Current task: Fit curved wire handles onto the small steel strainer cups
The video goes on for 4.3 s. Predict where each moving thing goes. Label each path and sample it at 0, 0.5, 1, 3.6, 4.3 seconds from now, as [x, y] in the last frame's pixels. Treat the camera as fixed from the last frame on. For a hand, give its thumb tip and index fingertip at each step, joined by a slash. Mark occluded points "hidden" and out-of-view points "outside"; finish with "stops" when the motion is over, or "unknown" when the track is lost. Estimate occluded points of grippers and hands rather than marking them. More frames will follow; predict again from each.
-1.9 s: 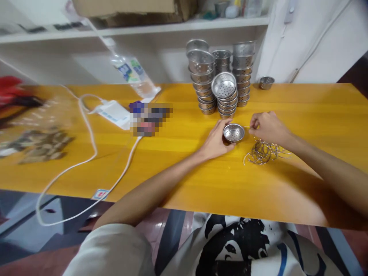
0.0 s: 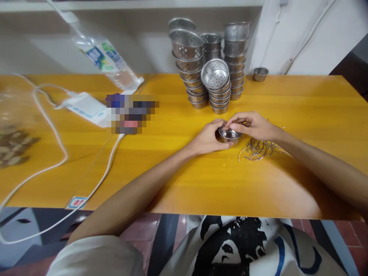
small steel strainer cup: [229, 135] [228, 135] [228, 135] [238, 127] [232, 120]
right hand: [230, 128]/[230, 130] [227, 132]/[237, 134] [225, 135]/[240, 134] [236, 121]/[236, 122] [241, 117]/[235, 113]

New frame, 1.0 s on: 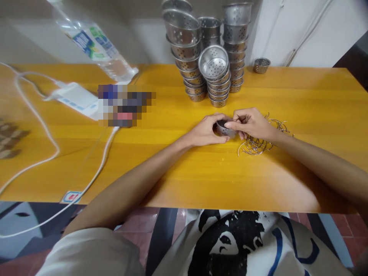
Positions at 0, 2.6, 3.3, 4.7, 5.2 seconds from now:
small steel strainer cup: [227, 129] [237, 120] [231, 112] [277, 66] [278, 64]
right hand: [224, 128]/[239, 128] [235, 114]/[235, 115] [240, 109]/[235, 105] [278, 79]/[279, 68] [229, 66]/[228, 51]

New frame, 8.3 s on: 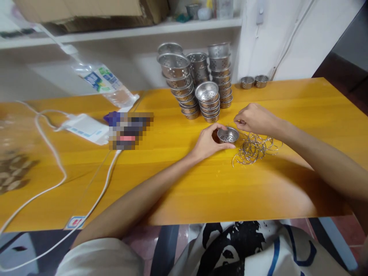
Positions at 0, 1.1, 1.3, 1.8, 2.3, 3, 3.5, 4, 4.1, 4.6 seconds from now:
small steel strainer cup: [228, 136] [222, 135] [222, 137] [220, 137] [220, 137] [222, 135] [246, 100] [276, 83] stops
left hand: [236, 147]/[226, 130] [230, 142]/[227, 136] [229, 145]/[228, 134] [226, 148]/[223, 130] [225, 148]/[222, 131] [227, 145]/[223, 127] [223, 134]/[222, 116] [220, 136]/[225, 126] stops
right hand: [238, 122]/[244, 128] [224, 137]/[225, 137] [224, 137]/[232, 140] [222, 139]/[232, 138] [221, 140]/[232, 138] [222, 131]/[228, 127] [252, 103]/[257, 98] [283, 85]/[286, 79] stops

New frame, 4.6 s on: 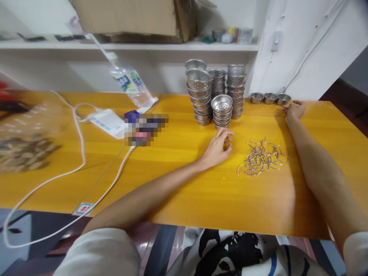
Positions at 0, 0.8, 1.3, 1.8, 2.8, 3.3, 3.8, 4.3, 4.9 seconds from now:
small steel strainer cup: [222, 103] [220, 104] [221, 97] [238, 141] [237, 143] [237, 144] [237, 144] [236, 146] [233, 145]
curved wire handle: hidden hidden hidden hidden [254, 131] [242, 136] [242, 135] hidden hidden
left hand: [228, 145]/[234, 138] [227, 147]/[233, 142] [228, 146]/[234, 142] [240, 151]/[236, 131] [239, 153]/[235, 133] [240, 155]/[235, 135] [240, 155]/[235, 137] [239, 155]/[237, 143] [236, 153]/[233, 141]
right hand: [290, 107]/[293, 102] [227, 107]/[218, 105] [225, 102]/[222, 105] [247, 141]/[247, 138] [258, 129]/[252, 130] [244, 136]/[241, 137] [244, 135]/[242, 139] [234, 137]/[232, 139] [235, 140]/[236, 137]

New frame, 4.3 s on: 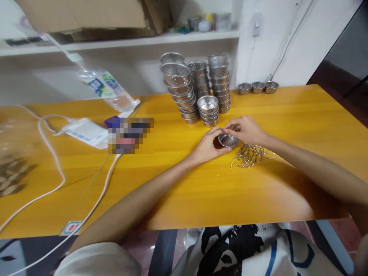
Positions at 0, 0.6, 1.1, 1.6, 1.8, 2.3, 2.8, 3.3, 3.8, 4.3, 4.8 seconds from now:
small steel strainer cup: [228, 140] [224, 140] [226, 137] [223, 139] [223, 138] [223, 139] [221, 141] [221, 140] stops
left hand: [232, 150]/[229, 137] [229, 147]/[224, 136] [232, 145]/[225, 132] [225, 148]/[223, 134] [225, 148]/[225, 136] [226, 149]/[225, 132] [225, 152]/[228, 129] [224, 152]/[228, 129] [225, 149]/[226, 127] [226, 149]/[228, 128] [227, 150]/[229, 129]
right hand: [225, 132]/[224, 134] [225, 134]/[226, 131] [222, 134]/[229, 136] [219, 136]/[229, 140] [219, 129]/[230, 139] [223, 120]/[233, 136] [217, 138]/[223, 142] [219, 143]/[223, 145] [227, 120]/[236, 136] [228, 125]/[238, 136] [229, 125]/[239, 135]

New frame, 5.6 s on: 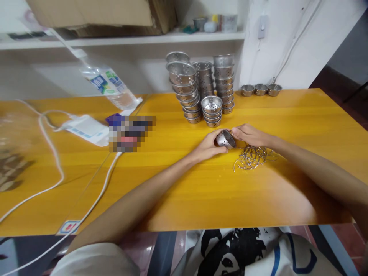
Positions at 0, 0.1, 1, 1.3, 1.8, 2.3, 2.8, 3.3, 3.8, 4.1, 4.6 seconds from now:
right hand: [232, 129]/[242, 139] [233, 129]/[242, 138] [233, 127]/[240, 138] [231, 129]/[240, 138] [228, 138]/[235, 144] [227, 140]/[237, 145] [226, 139]/[236, 144] [226, 140]/[235, 145] [226, 141]/[235, 145] [226, 142]/[236, 145] [227, 140]/[230, 141]

